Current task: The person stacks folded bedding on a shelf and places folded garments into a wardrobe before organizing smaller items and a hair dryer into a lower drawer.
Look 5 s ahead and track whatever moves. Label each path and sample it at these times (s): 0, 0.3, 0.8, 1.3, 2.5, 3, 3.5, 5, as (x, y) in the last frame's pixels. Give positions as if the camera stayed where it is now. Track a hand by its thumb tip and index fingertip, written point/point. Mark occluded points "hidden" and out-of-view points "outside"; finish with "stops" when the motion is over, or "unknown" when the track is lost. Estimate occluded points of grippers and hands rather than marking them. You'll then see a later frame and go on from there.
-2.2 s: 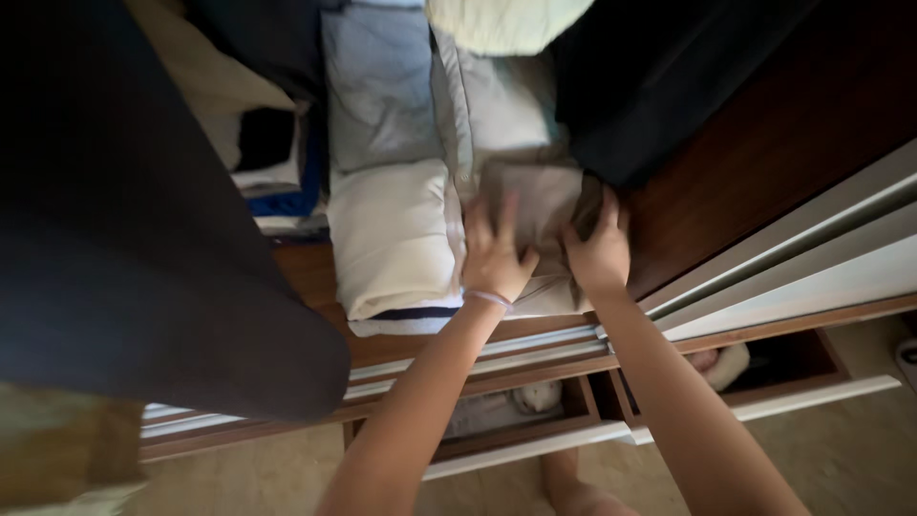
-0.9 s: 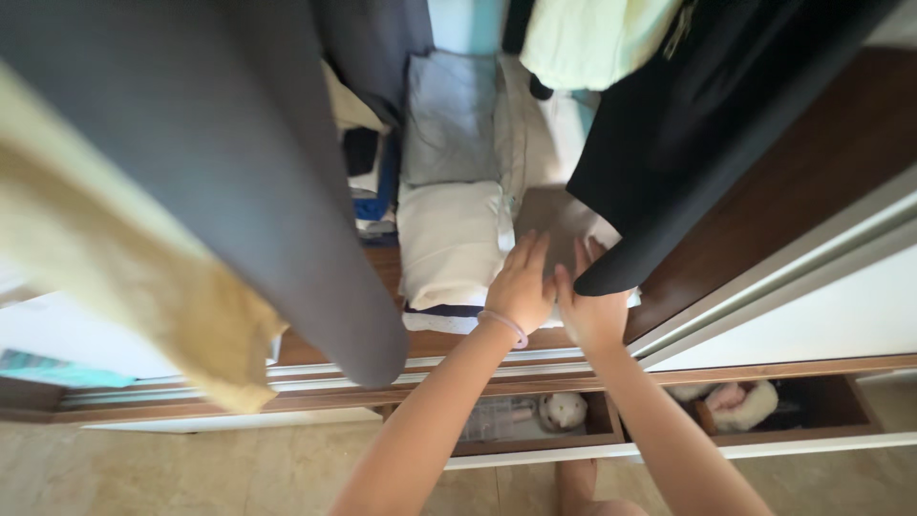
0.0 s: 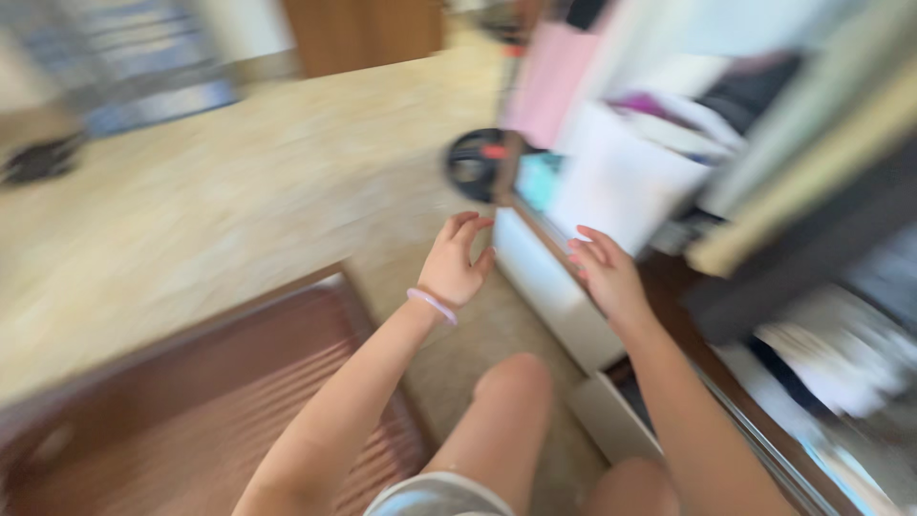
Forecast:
folded cream garment: hidden outside outside outside (446, 242) outside outside outside
left hand: (490, 253)/(489, 221) (277, 327)/(260, 299) outside outside (434, 265)/(451, 256) outside/(912, 389) outside (893, 369)/(864, 312)
right hand: (576, 247)/(576, 231) (406, 274)/(399, 263) (251, 372)/(248, 363) (214, 416)/(224, 407) (505, 279)/(520, 265) outside outside outside

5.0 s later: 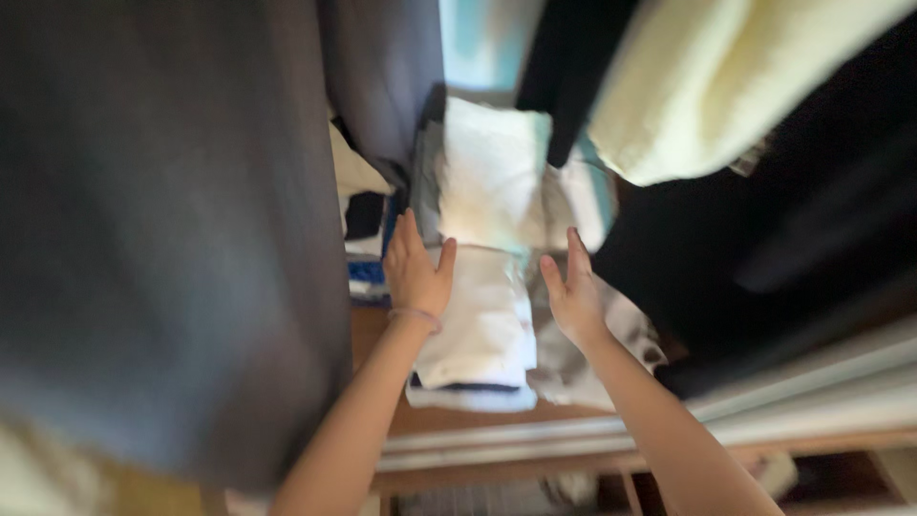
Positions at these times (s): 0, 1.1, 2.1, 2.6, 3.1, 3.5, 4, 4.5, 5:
wooden drawer with white front: (709, 451) (709, 451) (892, 418) (879, 432) stops
glossy black toiletry bag: hidden hidden (782, 338) (782, 338) (745, 377) (726, 359) (728, 367) (731, 381) (908, 509)
left hand: (455, 241)/(409, 209) (740, 390)/(752, 347) (715, 413)/(721, 373) (718, 430)/(722, 390) (704, 453)/(692, 414) (693, 449)/(684, 415) (692, 453)/(690, 426) (695, 450)/(697, 427) (713, 462)/(716, 444)
right hand: (545, 261)/(573, 230) (777, 435)/(799, 421) (775, 489)/(804, 467) (751, 489)/(788, 471) (749, 369)/(762, 388) (749, 369)/(741, 378) (755, 373)/(746, 387) (738, 409)/(732, 420) outside

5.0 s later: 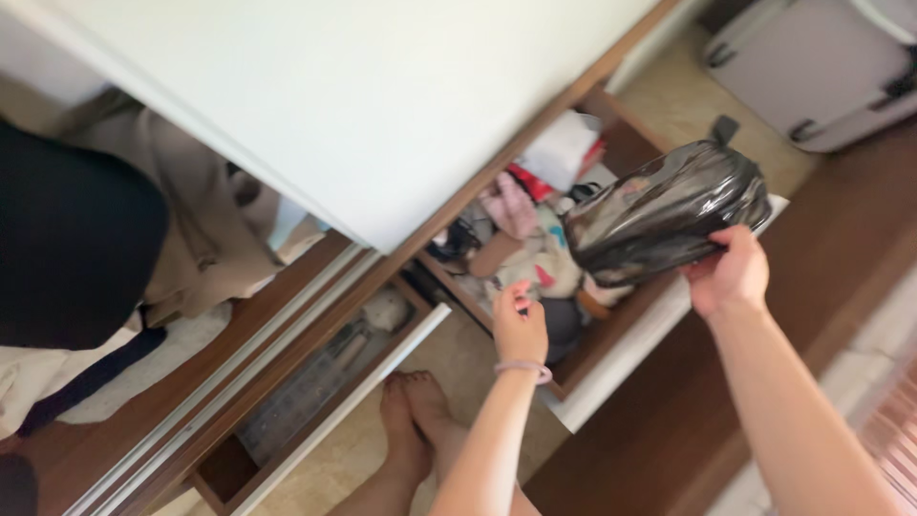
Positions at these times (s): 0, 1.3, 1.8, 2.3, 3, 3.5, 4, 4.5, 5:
glossy black toiletry bag: (666, 212) outside stops
white socks with pink and teal patches: (542, 265) (542, 265) (508, 215) (608, 158) outside (903, 439) stops
fluffy white and pink headband: (612, 208) (612, 208) (612, 208) (644, 167) outside outside stops
black hair dryer: (652, 189) (652, 189) (652, 189) (652, 189) (652, 189) (652, 189) (589, 214) (599, 186) (733, 241)
left hand: (535, 303)/(528, 285) (551, 260)/(535, 219) (485, 224)/(464, 190) (517, 231)/(504, 202) (835, 390)/(835, 346) (618, 301)/(615, 272) (483, 251)/(478, 229) (486, 233)/(482, 215) (581, 248)/(571, 226)
right hand: (719, 232)/(704, 211) (603, 253)/(626, 234) (500, 258)/(512, 211) (606, 171)/(613, 158) outside (748, 332)/(753, 309) (555, 230)/(570, 243) (570, 195)/(576, 206) (698, 276)/(683, 277)

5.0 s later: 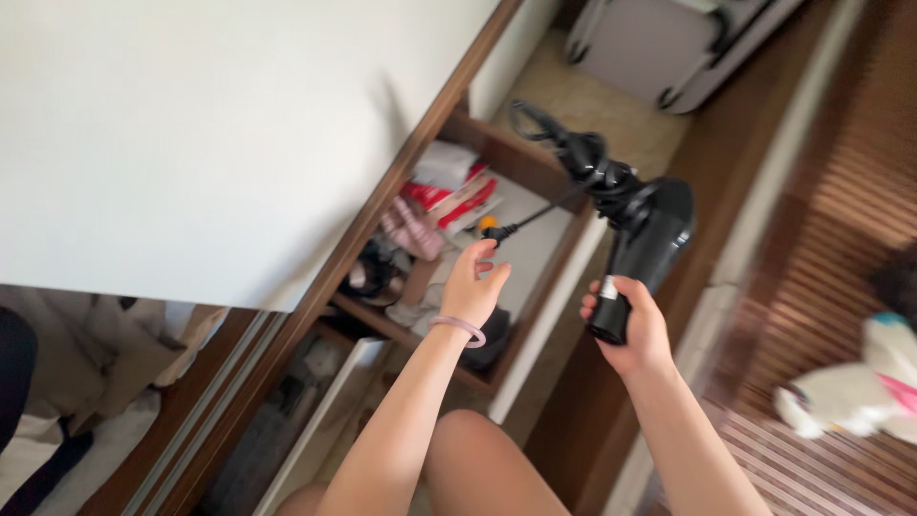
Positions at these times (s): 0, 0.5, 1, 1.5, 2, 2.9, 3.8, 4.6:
black hair dryer: (648, 241) (890, 443) (808, 310) stops
cream mask packet: hidden (450, 206) (450, 206) (474, 199) (503, 191) hidden hidden hidden
white fabric pouch: (444, 163) (444, 163) (444, 163) (467, 119) (534, 120) hidden hidden hidden
pink ruched headband: (411, 228) (411, 228) (411, 228) (411, 228) (411, 228) (411, 228) (434, 146) (400, 179)
white bottle with orange cap: (487, 225) (487, 225) (487, 225) (487, 225) (487, 225) (487, 225) (464, 181) (462, 226)
pale green tube: (467, 221) (467, 221) (467, 221) (467, 221) (467, 221) (467, 221) (472, 136) (428, 160)
black hair dryer nozzle: hidden hidden hidden hidden (439, 201) (439, 201) (439, 201) (426, 137)
left hand: (509, 267)/(498, 245) (646, 349)/(642, 323) (461, 274)/(450, 249) (419, 241)/(416, 223) (433, 246)/(434, 232) (489, 256)/(489, 243) (438, 135)/(392, 133) (399, 159)/(385, 153)
right hand: (619, 280)/(608, 282) (795, 421)/(796, 424) (507, 246)/(518, 235) (450, 148)/(471, 133) (571, 174)/(573, 167) (549, 244)/(554, 229) (465, 142)/(484, 123) (414, 161)/(440, 137)

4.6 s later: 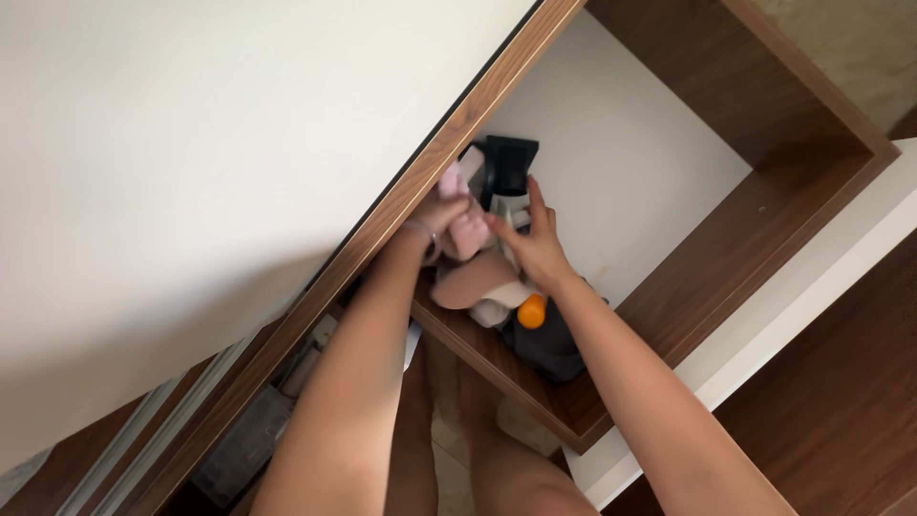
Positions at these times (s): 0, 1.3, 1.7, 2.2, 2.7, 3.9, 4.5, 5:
pink ruched headband: (463, 212) outside outside stops
white bottle with orange cap: (532, 308) (532, 308) (532, 308) (532, 308) (561, 173) (596, 206) (803, 399) hidden
pale green tube: (509, 212) hidden hidden hidden hidden hidden hidden outside
black hair dryer nozzle: (509, 163) outside outside hidden hidden hidden hidden outside
beige insoles with white label: (477, 282) (477, 282) (477, 282) (498, 267) (520, 251) (511, 215) (610, 243) outside
plain white socks: (490, 308) (490, 308) (490, 308) (488, 288) (487, 268) (551, 235) (674, 233) outside
small white and blue box: hidden hidden hidden hidden (548, 156) hidden (818, 363) hidden
left hand: (466, 192)/(449, 176) outside outside (575, 326)/(584, 300) (550, 343)/(549, 250) (510, 231)/(494, 215) (648, 330)/(646, 239) outside
right hand: (489, 220)/(533, 178) outside outside (739, 415)/(776, 364) (529, 207)/(556, 154) (592, 221)/(606, 210) (772, 306)/(774, 285) outside

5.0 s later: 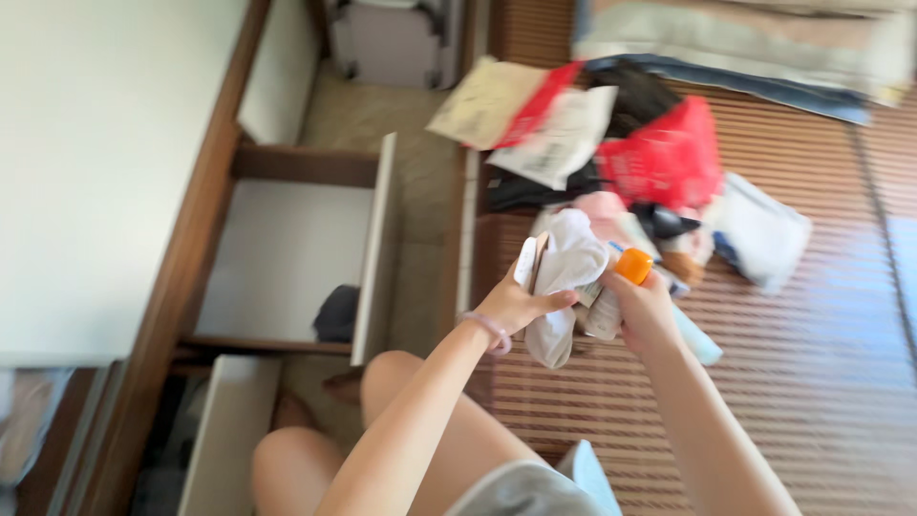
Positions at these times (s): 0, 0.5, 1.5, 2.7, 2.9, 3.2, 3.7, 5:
cream mask packet: (484, 100) (484, 100) (484, 100) (484, 100) (484, 100) (484, 100) (470, 75) (501, 92)
red mask packet: (542, 100) (542, 100) (542, 100) (542, 100) (542, 100) (542, 100) (542, 100) (582, 131)
white mask packet: (562, 136) (562, 136) (562, 136) (562, 136) (562, 136) (566, 126) outside outside
pink ruched headband: (609, 218) (609, 218) (599, 239) (634, 288) (605, 300) stops
white bottle with orange cap: (620, 287) (790, 310) (772, 355) (772, 355) (772, 355) (772, 355) hidden hidden
beige insoles with white label: (534, 262) (564, 268) (508, 216) (522, 240) (513, 254) stops
plain white socks: (565, 280) (528, 344) stops
small white and blue box: (590, 291) (652, 240) stops
left hand: (572, 298)/(556, 245) (588, 271)/(585, 269) (506, 211)/(510, 222) (522, 248)/(510, 224) (516, 288)/(489, 251) (483, 263)/(462, 235) (430, 190)/(424, 178) (475, 124)/(486, 123)
right hand: (602, 275)/(602, 260) (697, 284)/(708, 270) (616, 240)/(637, 196) (650, 272)/(660, 235) (660, 193)/(674, 166) (556, 121)/(578, 115) (482, 117)/(463, 81) (584, 147)/(633, 110)

